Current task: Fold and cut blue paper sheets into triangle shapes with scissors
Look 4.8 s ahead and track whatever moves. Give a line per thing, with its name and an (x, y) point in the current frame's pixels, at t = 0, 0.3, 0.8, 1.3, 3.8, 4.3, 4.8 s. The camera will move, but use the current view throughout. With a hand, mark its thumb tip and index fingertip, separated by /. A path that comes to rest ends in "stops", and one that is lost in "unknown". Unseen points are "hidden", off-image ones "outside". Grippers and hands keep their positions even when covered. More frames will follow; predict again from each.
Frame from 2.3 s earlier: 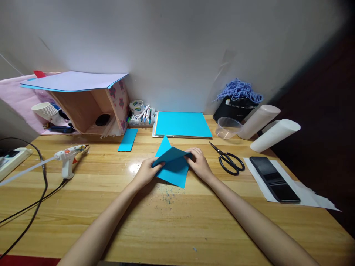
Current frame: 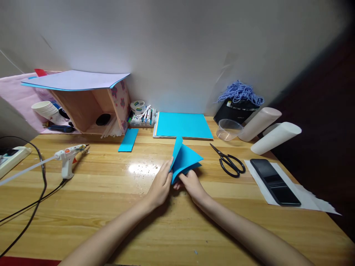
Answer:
blue paper triangle: (177, 151) (183, 157) (175, 157) (167, 154) (165, 163) stops
folded blue paper triangle: (188, 160) (195, 163) (186, 164) (180, 162) hidden hidden hidden
left hand: (171, 172)/(174, 158) (179, 178)/(177, 160) (174, 170)/(177, 165) (166, 166)/(168, 168) unknown
right hand: (174, 171)/(176, 177) (177, 178)/(177, 180) (174, 181)/(176, 193) (175, 172)/(180, 187) (189, 162)/(184, 163) (188, 164)/(184, 162) (186, 165)/(184, 161)

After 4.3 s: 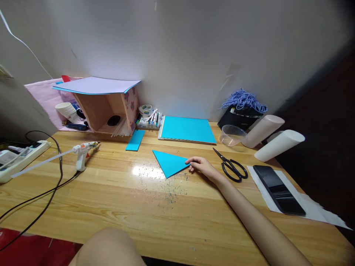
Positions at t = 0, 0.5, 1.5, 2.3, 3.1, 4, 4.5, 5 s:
blue paper triangle: (169, 163) (168, 164) (138, 143) stops
right hand: (191, 165)/(187, 164) (189, 166)/(187, 163) (155, 147)/(155, 142) (180, 136)/(179, 138) (182, 133)/(180, 134) (179, 135)/(180, 135) (183, 132)/(183, 131) (185, 132)/(180, 132)

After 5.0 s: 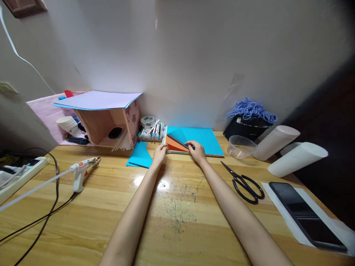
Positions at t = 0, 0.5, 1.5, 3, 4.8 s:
large blue paper sheet: (195, 137) (196, 138) (196, 139) (207, 140) (200, 138)
orange paper sheet: (175, 145) (174, 147) (174, 146) (194, 128) hidden
left hand: (166, 148)/(169, 145) (167, 149)/(170, 143) (165, 148)/(166, 145) (165, 148)/(164, 144) (181, 142)/(179, 144)
right hand: (190, 145)/(185, 145) (184, 147)/(182, 148) (180, 151)/(181, 146) (192, 143)/(193, 136) (190, 145)/(187, 138)

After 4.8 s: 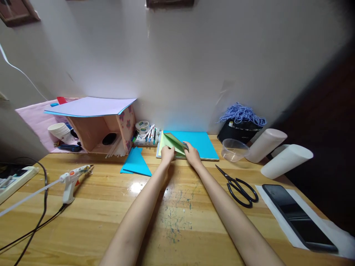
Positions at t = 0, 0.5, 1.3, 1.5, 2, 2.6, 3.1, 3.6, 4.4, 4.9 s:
light green paper sheet: (169, 144) (171, 130) (187, 225) (187, 222) (185, 217) (186, 208) (186, 210) (187, 206) (193, 146) (185, 146)
light green paper sheet: hidden hidden hidden hidden hidden outside outside outside (180, 214) (182, 216)
left hand: (175, 146)/(174, 149) (169, 135)/(166, 143) (160, 179)/(156, 178) (161, 180)/(155, 173) (159, 179)/(147, 175) (156, 176)/(150, 171) (156, 178)/(150, 172) (155, 176)/(153, 175) (153, 175)/(150, 179) (157, 179)/(157, 179)
right hand: (185, 149)/(182, 142) (185, 147)/(183, 144) (205, 179)/(211, 182) (204, 175)/(209, 177) (202, 175)/(210, 178) (205, 172)/(206, 174) (202, 176)/(204, 173) (205, 172)/(204, 173) (206, 158)/(211, 157) (199, 153)/(199, 157)

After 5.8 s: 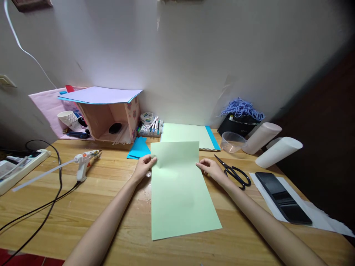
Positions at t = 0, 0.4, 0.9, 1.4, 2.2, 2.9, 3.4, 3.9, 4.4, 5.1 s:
light green paper sheet: (180, 189) (180, 186) (191, 178) (196, 150) (173, 166) (178, 167) (178, 170) (178, 170) (175, 174) (175, 174)
light green paper sheet: hidden hidden (160, 190) (175, 200) stops
left hand: (158, 159)/(159, 160) (155, 157)/(156, 159) (154, 156)/(156, 159) (155, 155)/(155, 152) (166, 165)/(158, 156) (165, 162)/(166, 162) (166, 163)/(165, 168) (165, 162)/(163, 169) stops
right hand: (197, 164)/(200, 166) (197, 162)/(203, 167) (207, 158)/(207, 160) (212, 160)/(214, 158) (187, 193)/(179, 178) (186, 166)/(183, 164) (184, 168)/(181, 166) (184, 169)/(181, 166) (185, 166)/(184, 160) (190, 161)/(189, 161)

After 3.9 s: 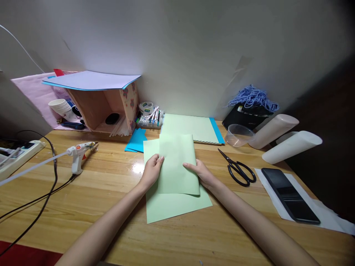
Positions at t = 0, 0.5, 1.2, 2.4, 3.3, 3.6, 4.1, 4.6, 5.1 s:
light green paper sheet: (178, 165) (175, 169) (174, 169) (174, 171) (174, 171) (174, 172) stops
right hand: (184, 164)/(182, 161) (186, 160)/(185, 155) (191, 156)/(190, 156) (194, 153)/(194, 153) (195, 152)/(195, 154) (195, 153)/(193, 152) (194, 153)/(196, 153) (197, 150)/(196, 155) (187, 159)/(187, 163)

